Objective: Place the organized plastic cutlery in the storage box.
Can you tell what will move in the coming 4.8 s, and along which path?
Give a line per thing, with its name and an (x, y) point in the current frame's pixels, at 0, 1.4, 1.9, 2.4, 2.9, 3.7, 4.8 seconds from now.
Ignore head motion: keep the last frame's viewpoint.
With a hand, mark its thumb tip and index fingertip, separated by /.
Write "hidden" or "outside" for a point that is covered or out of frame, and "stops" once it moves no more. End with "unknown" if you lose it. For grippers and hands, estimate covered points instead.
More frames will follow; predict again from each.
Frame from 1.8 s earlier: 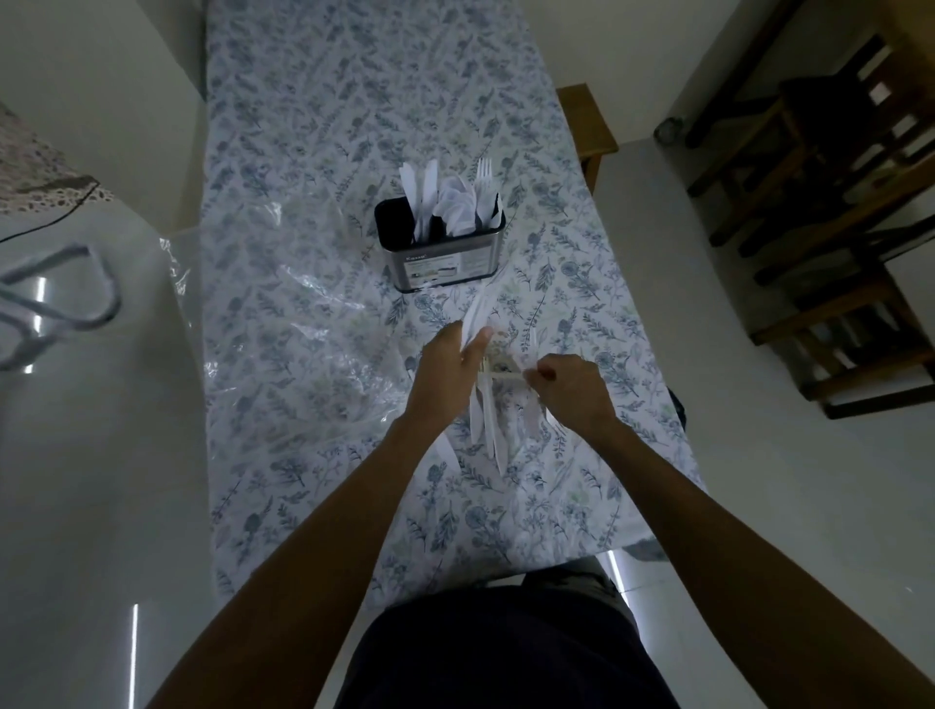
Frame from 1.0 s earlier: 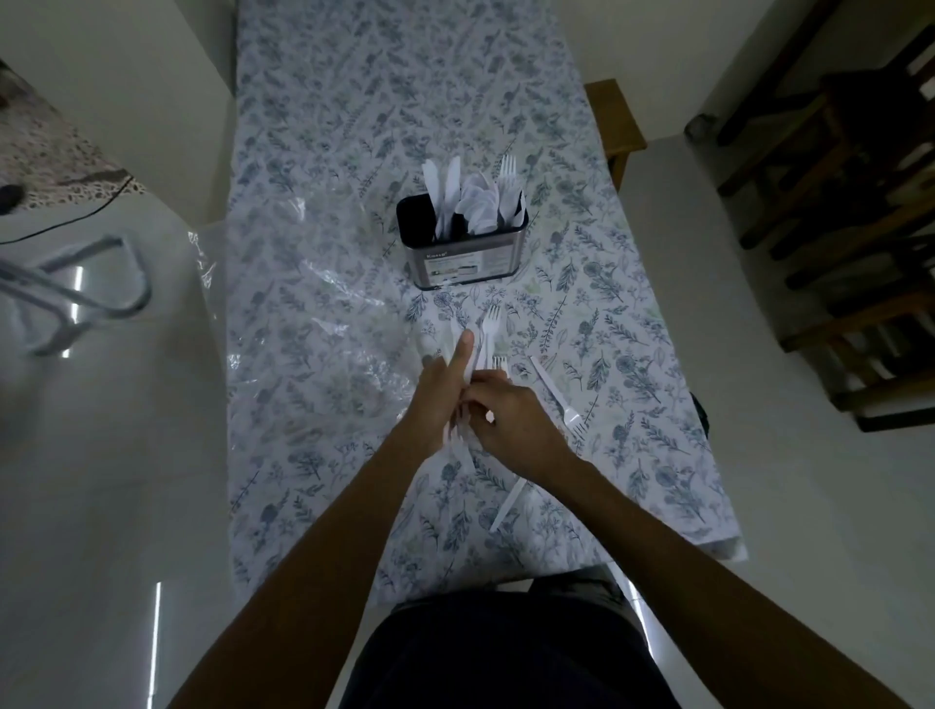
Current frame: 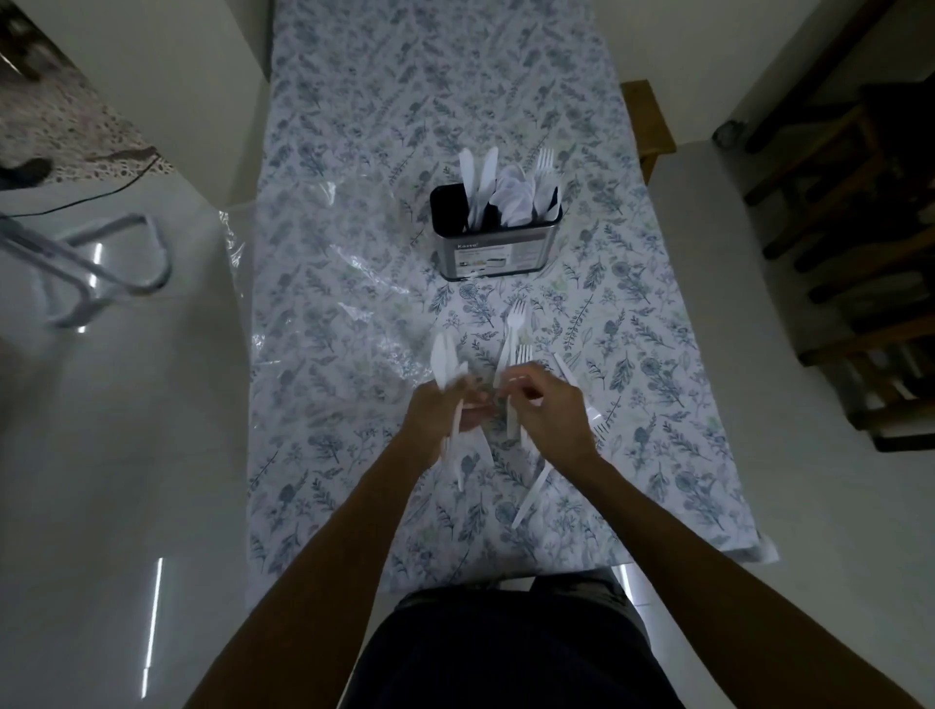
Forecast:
bunch of white plastic knives: (447, 383) (447, 393) (373, 385) (478, 343) (462, 352) (493, 206) (487, 159)
left hand: (481, 378)/(483, 393) (470, 365)/(478, 388) (397, 361)/(403, 379) (491, 306)/(516, 342) (489, 334)/(501, 358) (513, 218)/(505, 209) (470, 207)/(474, 188)
right hand: (511, 390)/(501, 382) (504, 412)/(515, 420) (475, 439)/(487, 414) (523, 331)/(534, 328) (524, 328)/(485, 361) (486, 50)/(485, 65) (470, 149)/(511, 162)

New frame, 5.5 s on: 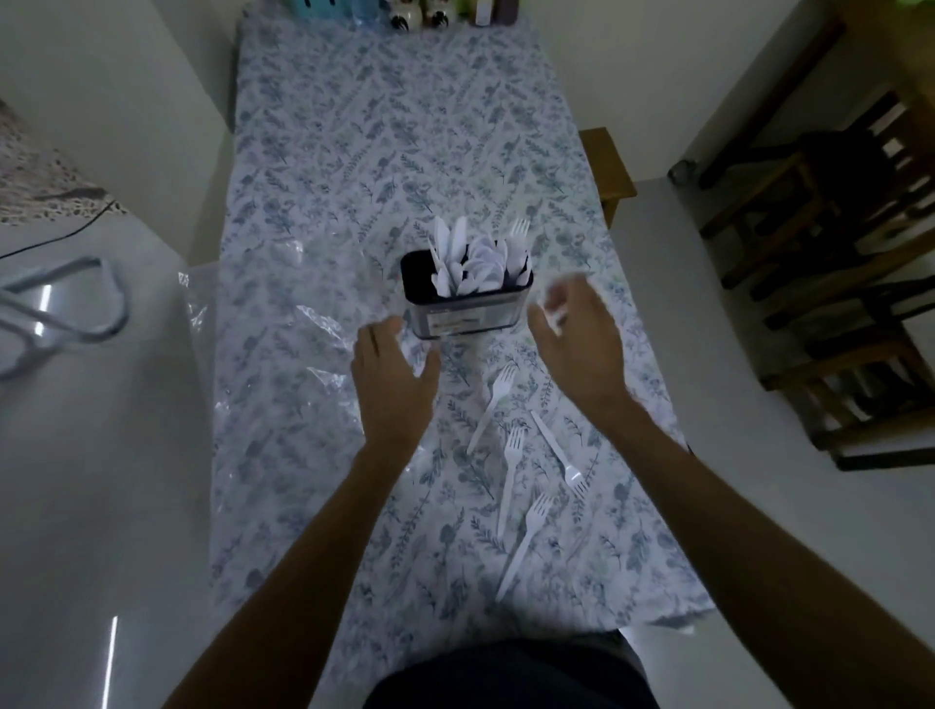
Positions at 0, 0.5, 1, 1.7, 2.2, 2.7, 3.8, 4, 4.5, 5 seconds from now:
white plastic fork: (491, 408) (491, 408) (491, 408) (491, 408) (491, 408) (491, 408) (516, 416) (500, 401) (461, 417) (512, 408)
white plastic fork: (508, 482) (481, 488) (454, 493) (424, 496) (413, 524) (483, 506) (452, 455) (419, 440) (457, 423) (506, 419)
white plastic fork: (558, 453) (554, 458) (437, 512) (416, 515) (414, 530) (483, 508) (452, 456) (420, 439) (458, 422) (506, 419)
white plastic fork: (523, 544) (523, 544) (514, 547) (430, 504) (414, 532) (485, 511) (454, 458) (420, 442) (453, 425) (507, 421)
left hand: (436, 349)/(402, 325) (533, 437)/(531, 442) (474, 476)/(490, 492) (430, 498)/(463, 501) (414, 513)/(430, 516) (479, 508)/(502, 511) (453, 450)/(464, 448) (421, 437)/(434, 439) (455, 411)/(474, 416) (508, 411)/(527, 413)
right hand: (531, 307)/(549, 299) (538, 473)/(539, 464) (514, 523)/(527, 511) (444, 513)/(436, 476) (455, 540)/(459, 519) (508, 530)/(489, 517) (497, 421)/(532, 416) (499, 426)/(502, 427) (472, 422)/(466, 410) (529, 430)/(513, 408)

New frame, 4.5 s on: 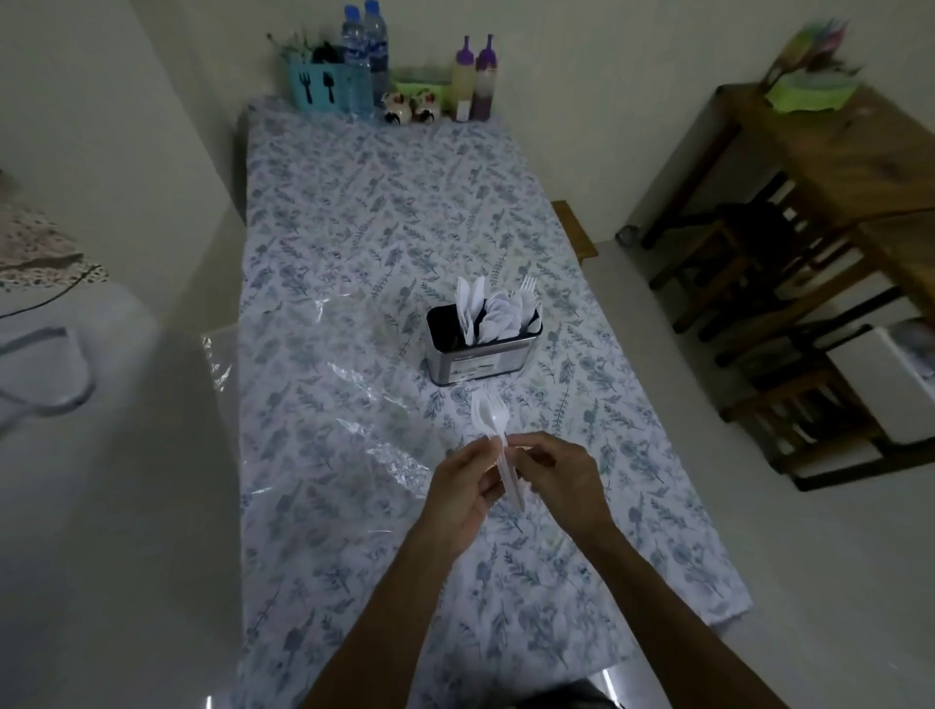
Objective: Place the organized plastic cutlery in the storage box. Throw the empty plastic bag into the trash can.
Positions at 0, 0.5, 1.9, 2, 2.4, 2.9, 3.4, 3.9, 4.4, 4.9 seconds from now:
white plastic fork: (503, 447) (546, 436) hidden hidden hidden hidden hidden hidden hidden hidden
white plastic fork: (500, 453) (544, 446) hidden hidden hidden hidden hidden hidden hidden hidden
white plastic fork: (500, 453) (544, 446) hidden hidden hidden hidden hidden hidden hidden hidden
white plastic fork: (501, 453) (555, 445) hidden hidden hidden hidden hidden hidden hidden hidden
clear plastic bag: (324, 424) (324, 424) (324, 424) (324, 424) (327, 433) (316, 440) (372, 504) (498, 517) (730, 381) (815, 394)
left hand: (498, 442)/(512, 447) (545, 439)/(559, 440) (551, 328)/(493, 265) (507, 340)/(446, 295) (264, 431)/(231, 434) (223, 447)/(228, 444) (275, 510)/(284, 505) (366, 519)/(336, 491) (565, 364)/(545, 337) (759, 393)/(657, 336)
right hand: (514, 450)/(508, 441) (565, 454)/(553, 434) (522, 289)/(553, 219) (508, 294)/(528, 237) (395, 397)/(418, 366) (393, 409)/(402, 410) (444, 480)/(453, 453) (594, 433)/(571, 409) (906, 273)/(882, 291) outside

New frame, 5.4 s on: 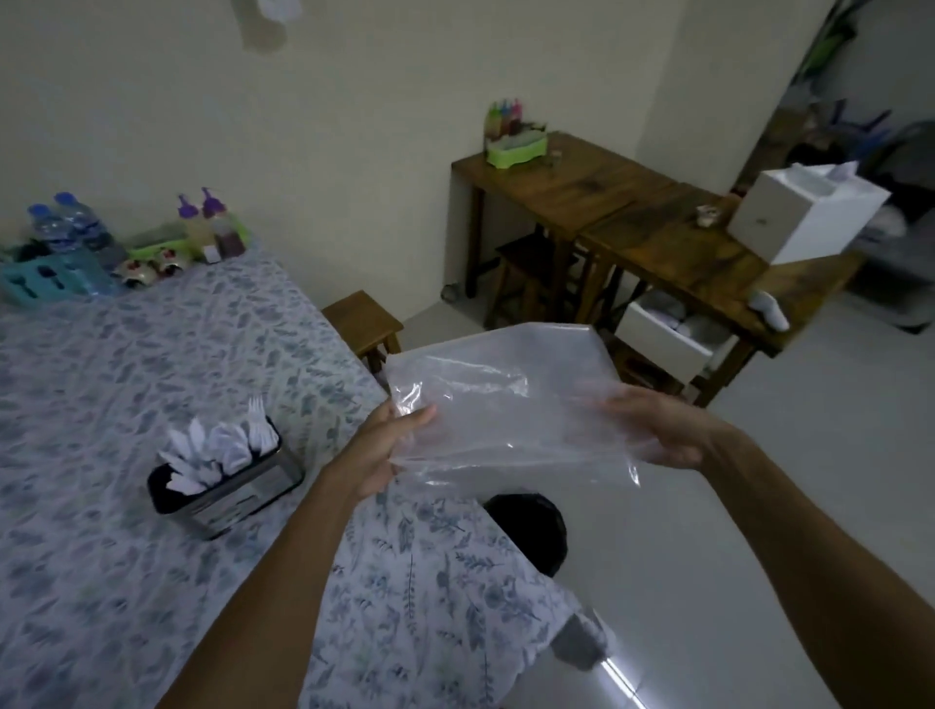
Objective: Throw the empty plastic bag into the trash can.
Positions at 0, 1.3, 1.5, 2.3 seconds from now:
clear plastic bag: (511, 409) (533, 506) (520, 508) (513, 515)
left hand: (437, 413)/(438, 400) (527, 478)/(499, 454) (526, 480)/(500, 456) (518, 481)/(497, 460)
right hand: (597, 397)/(572, 396) (560, 504)/(552, 491) (534, 505)/(534, 488) (521, 518)/(532, 507)

